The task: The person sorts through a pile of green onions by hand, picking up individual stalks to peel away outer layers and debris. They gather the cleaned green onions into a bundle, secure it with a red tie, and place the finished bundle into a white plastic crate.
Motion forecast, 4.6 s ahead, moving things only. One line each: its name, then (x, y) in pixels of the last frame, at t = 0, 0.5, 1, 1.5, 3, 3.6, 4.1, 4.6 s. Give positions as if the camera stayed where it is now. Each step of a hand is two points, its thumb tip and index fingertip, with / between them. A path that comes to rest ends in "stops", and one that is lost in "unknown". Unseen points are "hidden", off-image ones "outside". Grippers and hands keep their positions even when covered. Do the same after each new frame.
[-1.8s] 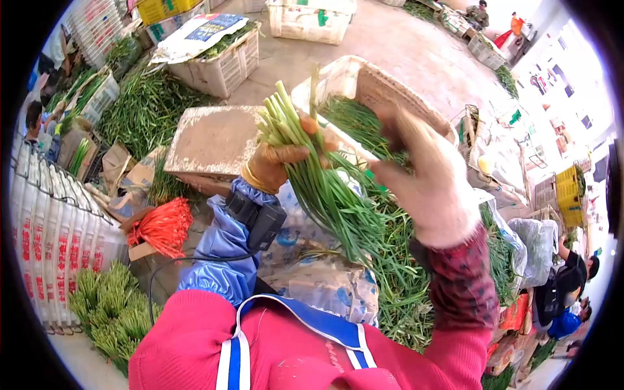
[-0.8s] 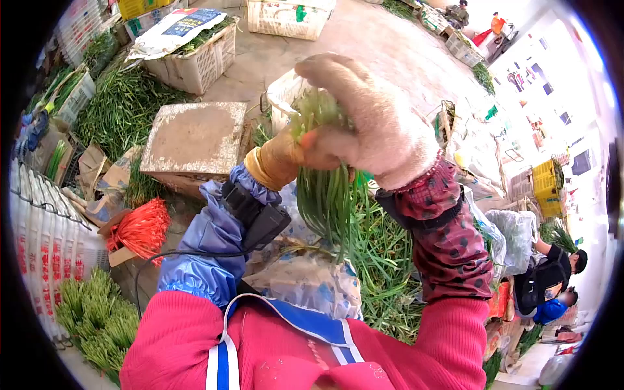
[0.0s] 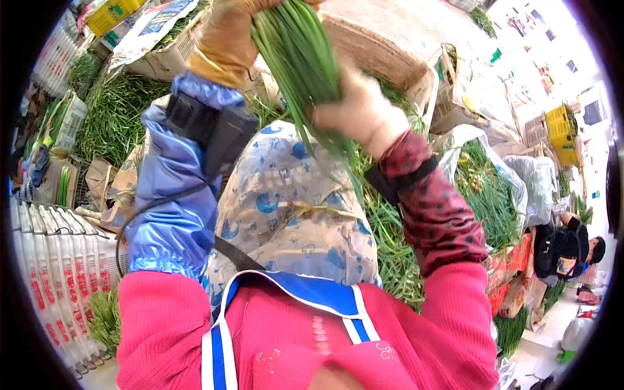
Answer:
bunch of trimmed green onions: (302, 63) outside outside (194, 39) (192, 35) (185, 68) (273, 8) (339, 107)
left hand: outside outside outside (159, 96)/(172, 88) (169, 103)/(189, 73) (196, 63)/(197, 51) (288, 51)/(321, 28) (327, 123)/(320, 96)
right hand: (320, 106)/(328, 59) (295, 0)/outside (243, 30)/outside (212, 42)/(196, 19) (192, 64)/(182, 60) (223, 76)/(204, 54) (274, 52)/outside (353, 131)/(366, 84)

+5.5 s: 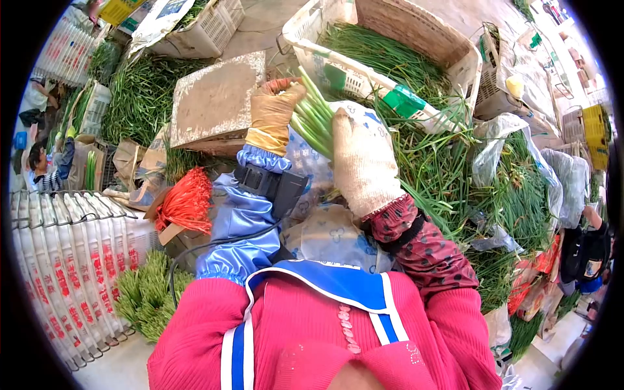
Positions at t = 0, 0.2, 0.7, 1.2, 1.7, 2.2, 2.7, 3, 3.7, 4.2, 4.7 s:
bunch of trimmed green onions: (327, 132) (323, 131) (316, 112) (335, 107) (394, 80) (362, 85) (328, 123) (315, 130) (329, 155) (324, 153) (297, 129)
left hand: (301, 86)/(300, 84) (280, 82)/(284, 83) (284, 134)/(279, 98) (302, 118)/(300, 102) (333, 200)/(345, 200) (353, 83)/(346, 63) (302, 98)/(316, 73) (301, 98)/(316, 71) (291, 108)/(303, 82) (292, 106)/(301, 82) (288, 94)/(295, 69)
right hand: (349, 145)/(347, 117) (349, 147)/(344, 119) (337, 147)/(343, 92) (334, 140)/(342, 94) (391, 112)/(415, 76) (374, 129)/(395, 76) (338, 136)/(348, 107) (329, 122)/(334, 111) (290, 89)/(284, 74) (281, 78)/(283, 67) (301, 130)/(309, 114)

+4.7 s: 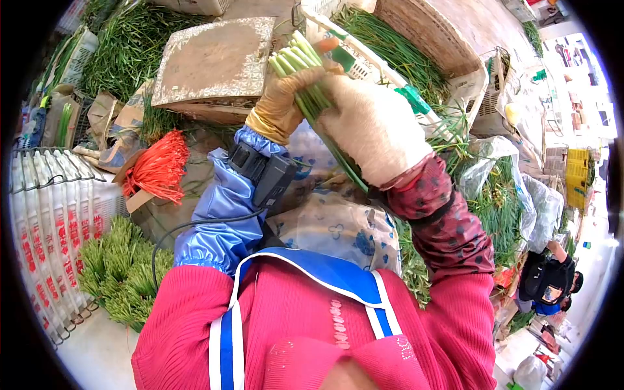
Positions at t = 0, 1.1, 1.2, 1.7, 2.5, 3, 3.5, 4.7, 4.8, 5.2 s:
bunch of trimmed green onions: (320, 112) (349, 158) (351, 152) outside outside outside outside (429, 44) (425, 49) (410, 60)
left hand: (320, 71)/(327, 45) (270, 89)/(264, 61) (269, 74)/(262, 51) unknown
right hand: (328, 115)/(338, 99) (471, 157)/(473, 133) (450, 166)/(450, 140) (460, 183)/(469, 160) outside outside (227, 28)/(217, 20) (404, 55)/(396, 24) (399, 63)/(392, 33) (377, 73)/(372, 45)

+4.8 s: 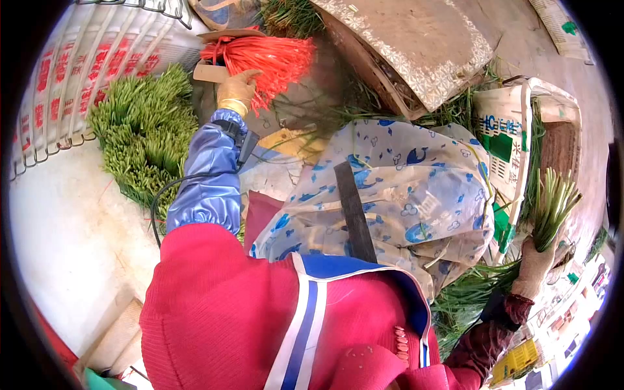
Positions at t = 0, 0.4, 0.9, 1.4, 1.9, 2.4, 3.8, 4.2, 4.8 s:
bunch of trimmed green onions: (548, 222) (535, 215) (525, 219) (516, 224) (520, 140) (455, 69) (482, 101) stops
red tie: hidden hidden hidden (343, 69) (423, 28) (457, 22) stops
bunch of untrimmed green onions: hidden hidden hidden hidden hidden hidden (521, 139) (509, 146) (538, 145)
white plastic crate: (529, 164) (529, 164) (529, 164) (529, 164) (529, 164) (529, 164) (572, 156) (546, 176) (559, 178)
left hand: (255, 79)/(257, 73) (262, 73)/(267, 66) (265, 69)/(265, 66) (327, 81)/(325, 81) (426, 1)/outside (340, 51)/(340, 37) (534, 83)/(534, 69) (521, 72)/(525, 62) (531, 84)/(545, 78)
right hand: (534, 238)/(554, 217) (521, 227)/(539, 205) (511, 231)/(527, 210) (510, 233)/(530, 215) (536, 154)/(552, 120) (423, 29)/(431, 13) (500, 132)/(514, 116) (497, 115)/(498, 106) (540, 149)/(555, 134)

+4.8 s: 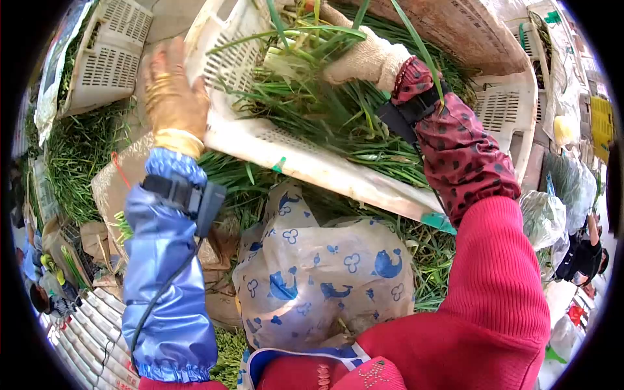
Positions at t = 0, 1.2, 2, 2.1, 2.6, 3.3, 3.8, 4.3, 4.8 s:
bunch of untrimmed green onions: (322, 63) (495, 158) outside outside (485, 378) (496, 372) (502, 365) (481, 347) (482, 306)
white plastic crate: (366, 97) (416, 115) stops
left hand: (198, 75)/(183, 44) (313, 132)/(301, 79) outside outside outside/(460, 375) outside/(476, 370) outside/(478, 366) (451, 383)/(477, 348) (446, 346)/(463, 323)
right hand: (323, 71)/(311, 14) (530, 117)/(530, 103) outside outside outside outside/(519, 384) outside/(514, 385) outside outside/(493, 387)

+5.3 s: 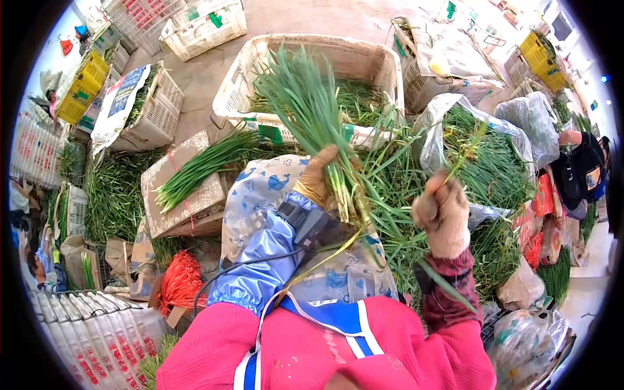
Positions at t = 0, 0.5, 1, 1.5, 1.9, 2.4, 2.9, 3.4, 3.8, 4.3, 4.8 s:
bunch of untrimmed green onions: (314, 127) (378, 120) (430, 69) (408, 117) (417, 144) (433, 143) (437, 138) (393, 207) (330, 182) (319, 207) (303, 216)
left hand: (335, 146)/(349, 147) (391, 188)/(397, 176) (440, 124)/(422, 83) (410, 116)/(410, 101) (408, 156)/(406, 119) (337, 170)/(330, 144) (397, 258)/(417, 234) (410, 172)/(431, 176) (327, 211)/(341, 195) (303, 246)/(320, 229) (274, 258)/(292, 236)
right hand: (439, 184)/(427, 186) (431, 145)/(438, 96) (425, 64)/(437, 39) (408, 113)/(409, 86) (419, 114)/(421, 106) (445, 118)/(436, 109) (452, 117)/(446, 98) (382, 243)/(384, 229) (406, 172)/(403, 153) (354, 189)/(345, 174) (463, 140)/(454, 138)

